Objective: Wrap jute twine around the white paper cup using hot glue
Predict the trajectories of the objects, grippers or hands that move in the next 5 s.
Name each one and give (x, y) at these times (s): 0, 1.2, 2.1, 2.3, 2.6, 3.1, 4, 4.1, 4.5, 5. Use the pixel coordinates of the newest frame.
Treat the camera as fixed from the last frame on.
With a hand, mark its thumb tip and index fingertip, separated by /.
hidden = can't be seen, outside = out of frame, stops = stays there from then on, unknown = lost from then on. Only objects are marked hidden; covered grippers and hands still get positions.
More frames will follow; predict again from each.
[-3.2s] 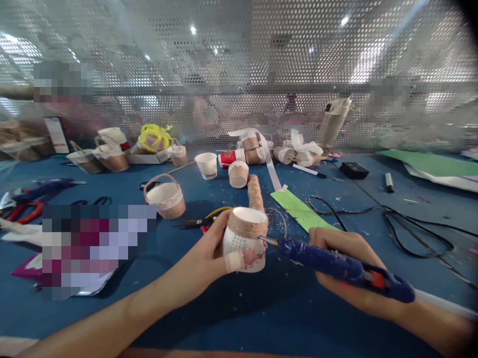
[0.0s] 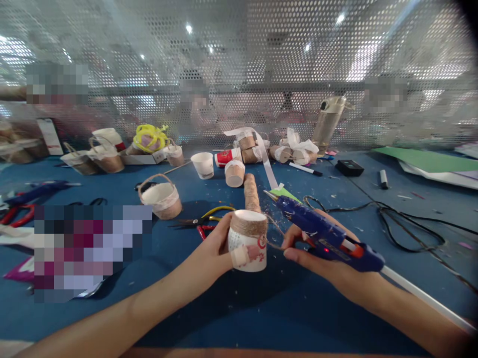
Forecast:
white paper cup with twine band: (248, 241) (246, 248) (237, 247) (239, 249) (243, 250) (246, 242) (248, 242) (243, 241) (246, 259) (250, 271)
blue hot glue gun: (326, 235) (328, 226) (297, 211) (297, 212) (301, 214) (305, 217) (307, 222) (311, 225) (295, 225) (347, 199)
left hand: (264, 246)/(254, 221) (263, 253)/(248, 221) (243, 255)/(245, 218) (243, 253)/(252, 214) (245, 252)/(254, 206) (253, 240)/(250, 214) (261, 254)/(253, 215) (256, 247)/(249, 214) (249, 279)/(257, 227) (248, 296)/(263, 239)
right hand: (283, 255)/(294, 243) (286, 240)/(295, 239) (263, 235)/(269, 238) (262, 237)/(270, 238) (264, 237)/(273, 241) (267, 235)/(274, 236) (267, 238)/(276, 233) (270, 241)/(281, 236) (271, 243)/(269, 224) (293, 205)/(303, 206)

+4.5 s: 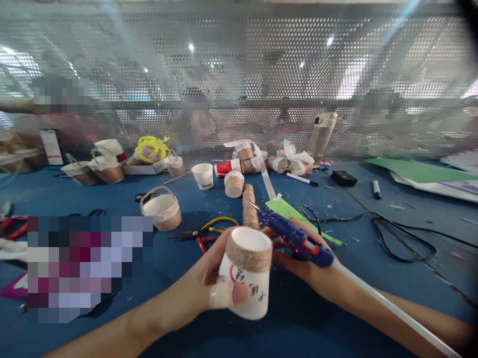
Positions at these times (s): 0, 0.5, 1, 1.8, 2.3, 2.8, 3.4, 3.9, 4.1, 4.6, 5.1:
white paper cup with twine band: (247, 272) (252, 284) (235, 247) (237, 250) (237, 248) (238, 248) (234, 251) (245, 257) (247, 258) (250, 260) (254, 265)
blue hot glue gun: (294, 237) (342, 212) (334, 241) (336, 274) (336, 285) (334, 291) (334, 281) (326, 245) (324, 246) (333, 245) (323, 238)
jute twine spool: (249, 206) (251, 215) (249, 221) (251, 201) stops
left hand: (251, 292)/(258, 239) (250, 310)/(263, 251) (237, 251)/(247, 223) (245, 257)/(242, 227) (246, 256)/(238, 223) (250, 257)/(242, 225) (241, 259)/(240, 220) (257, 264)/(254, 231) (261, 265)/(256, 233) (265, 266)/(258, 236) (267, 275)/(261, 238)
right hand: (271, 255)/(269, 236) (292, 218)/(301, 219) (296, 245)/(297, 243) (304, 273)/(324, 281) (306, 281)/(329, 283) (306, 279)/(329, 283) (309, 275)/(329, 279) (286, 259)/(287, 241) (282, 266)/(285, 255) (285, 261)/(294, 263) (280, 257)/(288, 260)

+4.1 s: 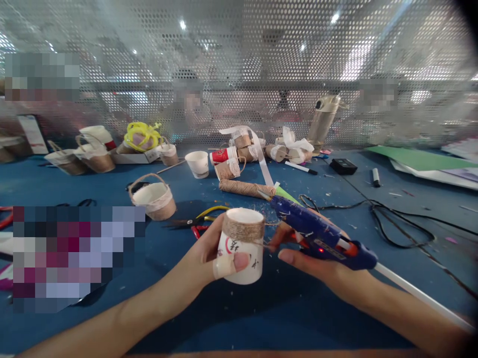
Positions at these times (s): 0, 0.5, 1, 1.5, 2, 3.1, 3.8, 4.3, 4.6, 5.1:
white paper cup with twine band: (241, 247) (244, 248) (248, 254) (251, 258) (247, 254) (231, 240) stops
blue hot glue gun: (321, 233) (331, 232) (321, 225) (314, 227) (310, 223) (341, 267) (339, 272) (338, 276) (338, 278) (338, 285)
left hand: (255, 253)/(251, 221) (259, 254)/(253, 224) (261, 263)/(256, 226) (252, 276)/(257, 230) (259, 260)/(253, 220) (234, 243)/(241, 218) (230, 243)/(235, 215) (228, 244)/(234, 214) (235, 246)/(232, 216) (238, 247)/(235, 216)
right hand: (278, 253)/(281, 242) (280, 249)/(290, 251) (276, 245)/(284, 247) (272, 250)/(283, 260) (272, 245)/(281, 244) (294, 266)/(316, 273) (299, 263)/(318, 272) (279, 261)/(307, 264) (301, 268)/(322, 277) (300, 271)/(323, 278)

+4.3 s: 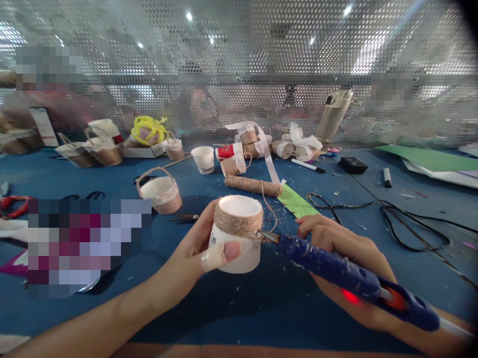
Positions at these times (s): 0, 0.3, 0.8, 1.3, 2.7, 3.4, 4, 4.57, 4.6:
white paper cup with twine band: (238, 235) (237, 234) (239, 234) (237, 234) (238, 233) (237, 233) (248, 241) (254, 244) (254, 244)
blue hot glue gun: (351, 277) (349, 278) (349, 286) (349, 280) (345, 280) (345, 277) (342, 246) (338, 235) (340, 234)
left hand: (237, 240)/(241, 210) (243, 242)/(240, 212) (247, 243)/(243, 212) (247, 237)/(239, 208) (249, 234)/(238, 208) (248, 234)/(238, 207) (259, 245)/(254, 218) (264, 246)/(259, 220) (264, 246)/(259, 219)
right hand: (288, 259)/(318, 263) (309, 266)/(332, 277) (308, 269)/(333, 278) (309, 267)/(335, 277) (310, 258)/(332, 274) (311, 263)/(331, 275) (292, 251)/(294, 231) (286, 251)/(297, 248) (287, 249)/(299, 248)

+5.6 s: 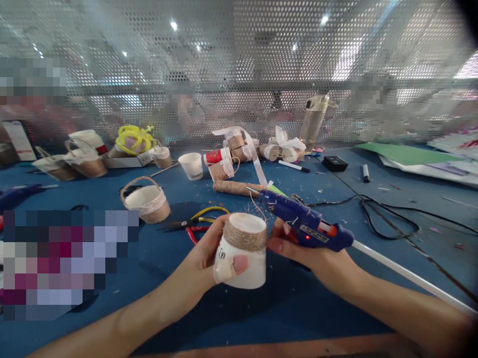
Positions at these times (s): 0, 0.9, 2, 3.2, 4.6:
white paper cup with twine band: (243, 251) (237, 247) (223, 242) (223, 240) (219, 241)
blue hot glue gun: (304, 220) (302, 225) (335, 258) (328, 282) (331, 284)
left hand: (247, 255)/(247, 224) (251, 254)/(245, 223) (223, 243)/(237, 223) (231, 244)/(230, 218) (211, 249)/(228, 214)
right hand: (267, 242)/(278, 246) (265, 241)/(275, 242) (291, 257)/(309, 263) (295, 265)/(314, 276) (298, 260)/(320, 273)

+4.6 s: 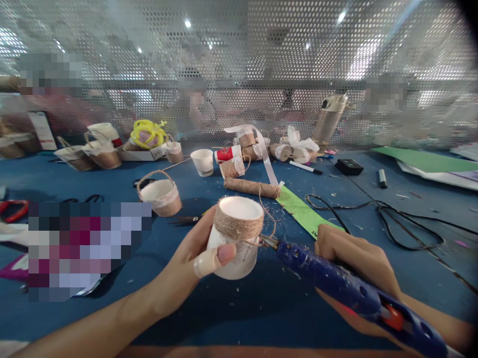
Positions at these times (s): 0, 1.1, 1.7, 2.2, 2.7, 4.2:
white paper cup with twine band: (235, 238) (237, 241) (243, 241) (252, 244) (254, 249) (259, 258)
blue hot glue gun: (351, 291) (350, 292) (349, 245) (337, 236) (337, 235) (324, 233)
left hand: (229, 246)/(243, 211) (238, 250)/(250, 220) (254, 250)/(256, 221) (269, 249)/(260, 219) (272, 256)/(266, 222) (273, 276)/(276, 230)
right hand: (314, 263)/(340, 279) (313, 265)/(339, 280) (299, 245)/(303, 237) (284, 257)/(297, 252) (283, 251)/(299, 248) (284, 256)/(297, 241)

